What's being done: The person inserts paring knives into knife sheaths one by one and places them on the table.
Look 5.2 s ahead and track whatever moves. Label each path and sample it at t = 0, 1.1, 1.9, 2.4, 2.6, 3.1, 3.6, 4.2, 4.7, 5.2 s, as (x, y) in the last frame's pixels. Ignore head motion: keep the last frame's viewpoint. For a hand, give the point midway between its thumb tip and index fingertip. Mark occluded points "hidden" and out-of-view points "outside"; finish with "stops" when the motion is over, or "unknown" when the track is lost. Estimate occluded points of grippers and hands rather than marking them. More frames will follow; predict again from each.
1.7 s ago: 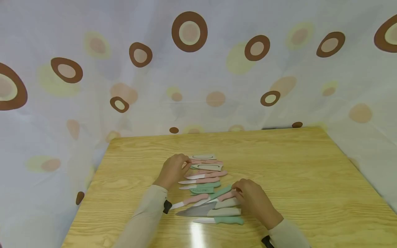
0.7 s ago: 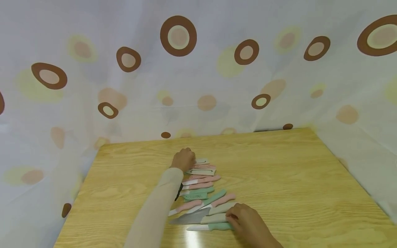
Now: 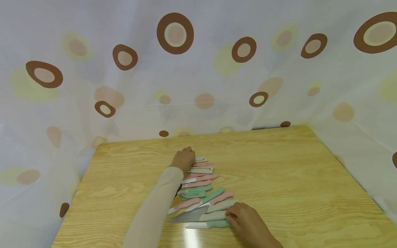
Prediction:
cream-handled steel knife: (208, 209) (208, 209) (208, 209) (207, 209) (208, 209) (213, 207) (220, 201) (227, 187) stops
cream knife sheath: (198, 159) (186, 182) (182, 186) (182, 188) (182, 187) (182, 186) (182, 185) (182, 183) (182, 185) (182, 187)
left hand: (198, 158) (186, 179) (183, 185) (182, 185) (182, 184) (184, 183) (182, 181) (182, 181) (182, 182) (182, 184)
right hand: (229, 214) (226, 202) (222, 202) (222, 202) (223, 201) (228, 199) (237, 196) (245, 188) stops

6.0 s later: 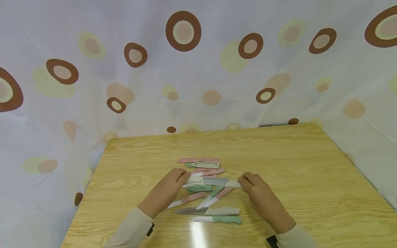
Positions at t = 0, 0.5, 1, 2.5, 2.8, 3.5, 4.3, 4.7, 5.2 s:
cream-handled steel knife: (225, 183) (220, 186) (215, 184) (229, 166) (239, 164) (237, 167) stops
cream knife sheath: (193, 180) (196, 183) (201, 182) (215, 156) (229, 151) (233, 153) stops
left hand: (193, 175) (199, 180) (200, 181) (202, 187) (201, 192) (203, 193) (204, 184) (212, 162) (214, 162)
right hand: (245, 183) (240, 186) (237, 183) (243, 174) (247, 171) (244, 175) (246, 174) (243, 175) (234, 186)

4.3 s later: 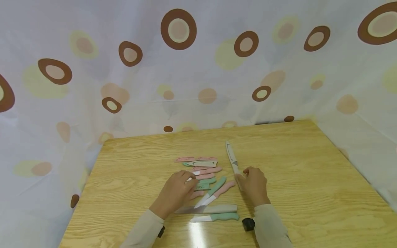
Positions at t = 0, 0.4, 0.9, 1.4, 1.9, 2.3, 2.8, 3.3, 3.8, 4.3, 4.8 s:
cream knife sheath: (202, 163) (202, 163) (207, 164) (208, 164) (208, 164) (208, 164) (208, 158) (200, 167) (195, 173) (200, 184) (201, 183)
left hand: (202, 183) (209, 161) (211, 161) (213, 164) (213, 163) (211, 164) (213, 157) (204, 167) (202, 171) (211, 178) (216, 182)
right hand: (243, 172) (240, 172) (232, 184) (227, 190) (227, 188) (226, 189) (223, 194) (218, 203) (218, 207) stops

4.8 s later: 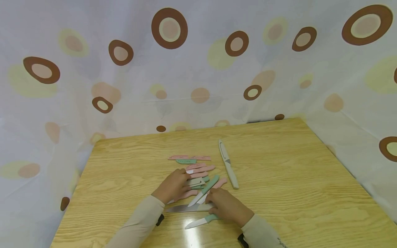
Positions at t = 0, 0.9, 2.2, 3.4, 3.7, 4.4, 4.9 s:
cream-handled steel knife: (199, 207) (198, 212) (229, 177) (231, 176) (231, 176) (222, 176) (216, 176)
cream knife sheath: (194, 182) (191, 172) (187, 166) (187, 169) (187, 171) (190, 175) (194, 174)
left hand: (209, 180) (201, 173) (189, 165) (189, 169) (189, 169) (204, 176) (201, 176)
right hand: (212, 206) (211, 206) (242, 177) (244, 176) (245, 175) (235, 175) (230, 175)

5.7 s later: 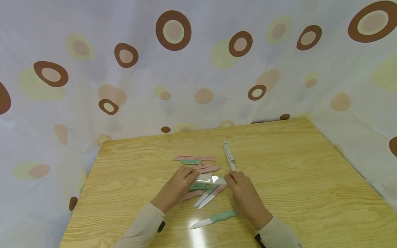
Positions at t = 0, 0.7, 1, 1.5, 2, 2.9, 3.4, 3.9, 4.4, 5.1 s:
cream-handled steel knife: (218, 180) (228, 171) (246, 162) (242, 162) stops
cream knife sheath: (203, 178) (212, 159) (238, 149) stops
left hand: (208, 180) (187, 162) (180, 164) (181, 167) (183, 168) (184, 157) (186, 156) (186, 156) (182, 156) (186, 159)
right hand: (233, 179) (240, 174) (253, 167) (249, 170) (247, 168) (242, 182) (237, 196) (236, 200) (238, 204) (233, 188)

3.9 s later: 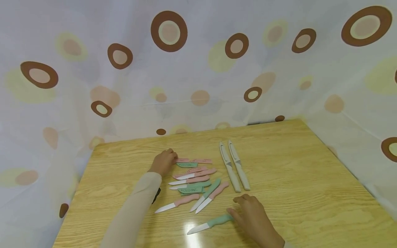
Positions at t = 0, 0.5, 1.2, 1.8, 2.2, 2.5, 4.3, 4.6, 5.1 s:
pink knife sheath: (182, 160) (181, 159) (185, 163) (180, 185) (178, 188) (180, 188) (185, 182) stops
pink-handled paring knife: (210, 198) (210, 198) (210, 198) (210, 198) (210, 198) (209, 198) (213, 199) (218, 192) (217, 178)
left hand: (182, 159) (178, 158) (182, 162) (179, 183) (177, 186) (180, 186) (183, 179) stops
right hand: (233, 203) (235, 207) (230, 191) (227, 184) (221, 190) (218, 191) (220, 192) (226, 187) (226, 176)

